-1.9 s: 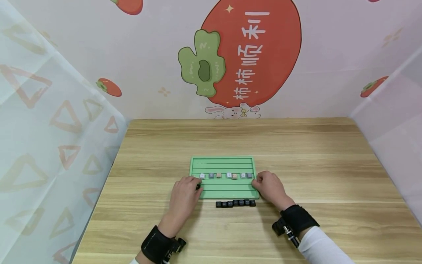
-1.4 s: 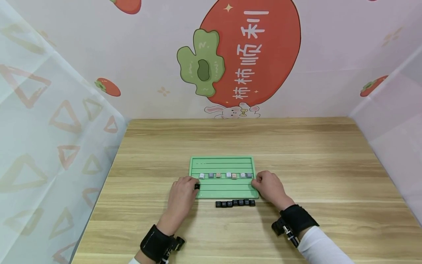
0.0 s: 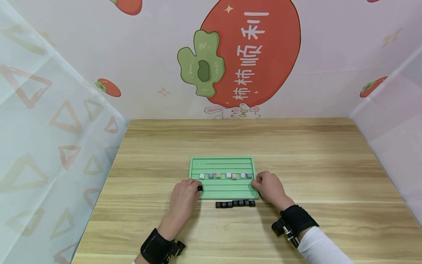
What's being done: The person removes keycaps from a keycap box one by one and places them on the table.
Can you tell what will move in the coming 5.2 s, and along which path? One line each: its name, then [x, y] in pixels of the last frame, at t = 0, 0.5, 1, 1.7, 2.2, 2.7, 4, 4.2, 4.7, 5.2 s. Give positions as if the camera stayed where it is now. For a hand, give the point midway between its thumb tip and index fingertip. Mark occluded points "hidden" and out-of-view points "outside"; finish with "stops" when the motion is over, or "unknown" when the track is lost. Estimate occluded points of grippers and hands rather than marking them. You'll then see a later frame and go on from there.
black keycap: [200, 188] [202, 190] [205, 193] [208, 196] [210, 199] [211, 202] stops
left hand: [198, 190] [201, 193] [203, 196] [207, 198] [208, 201] [210, 205] stops

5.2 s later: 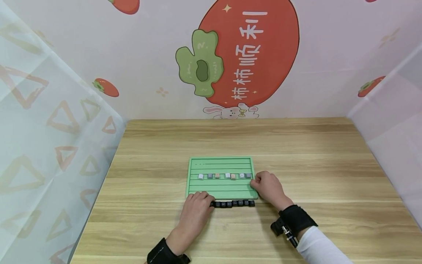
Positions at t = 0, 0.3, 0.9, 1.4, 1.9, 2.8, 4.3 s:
left hand: [211, 206] [212, 205] [215, 200] [220, 193] [227, 187] [246, 182] [245, 177]

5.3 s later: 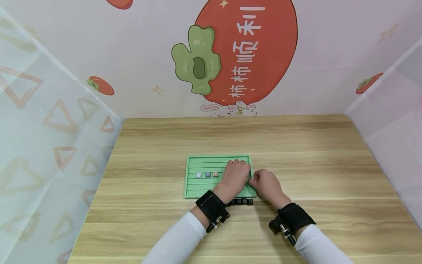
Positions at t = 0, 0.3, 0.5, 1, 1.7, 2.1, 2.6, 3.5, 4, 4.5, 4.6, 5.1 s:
gray keycap: [249, 175] [249, 175] [248, 176] [247, 177] [244, 182] [245, 187] [248, 194] [254, 206] [255, 209] hidden hidden hidden
left hand: [243, 175] [244, 175] [244, 176] [244, 177] [242, 183] [243, 187] unknown

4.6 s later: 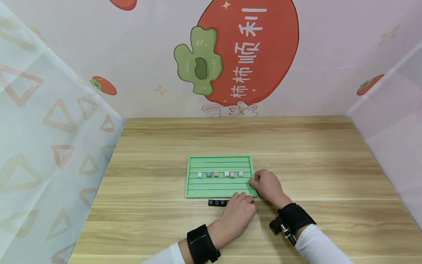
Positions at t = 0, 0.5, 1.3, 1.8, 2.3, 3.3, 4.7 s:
left hand: [250, 213] [248, 211] [252, 210] [251, 206] [249, 198] [248, 178] [238, 175]

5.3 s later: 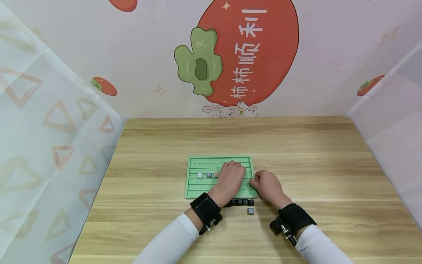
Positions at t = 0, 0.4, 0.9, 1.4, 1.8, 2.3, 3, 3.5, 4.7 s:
left hand: [238, 176] [239, 177] [240, 180] [240, 184] [239, 186] [240, 189] [241, 195] [243, 201] [244, 211]

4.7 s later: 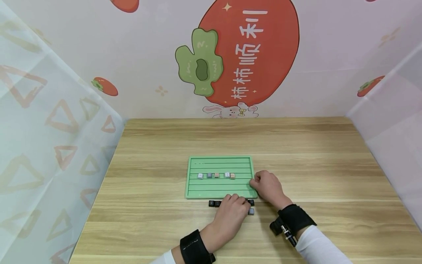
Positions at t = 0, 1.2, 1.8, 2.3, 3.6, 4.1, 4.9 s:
left hand: [244, 211] [244, 211] [245, 207] [246, 199] [235, 176] [232, 175] [232, 175]

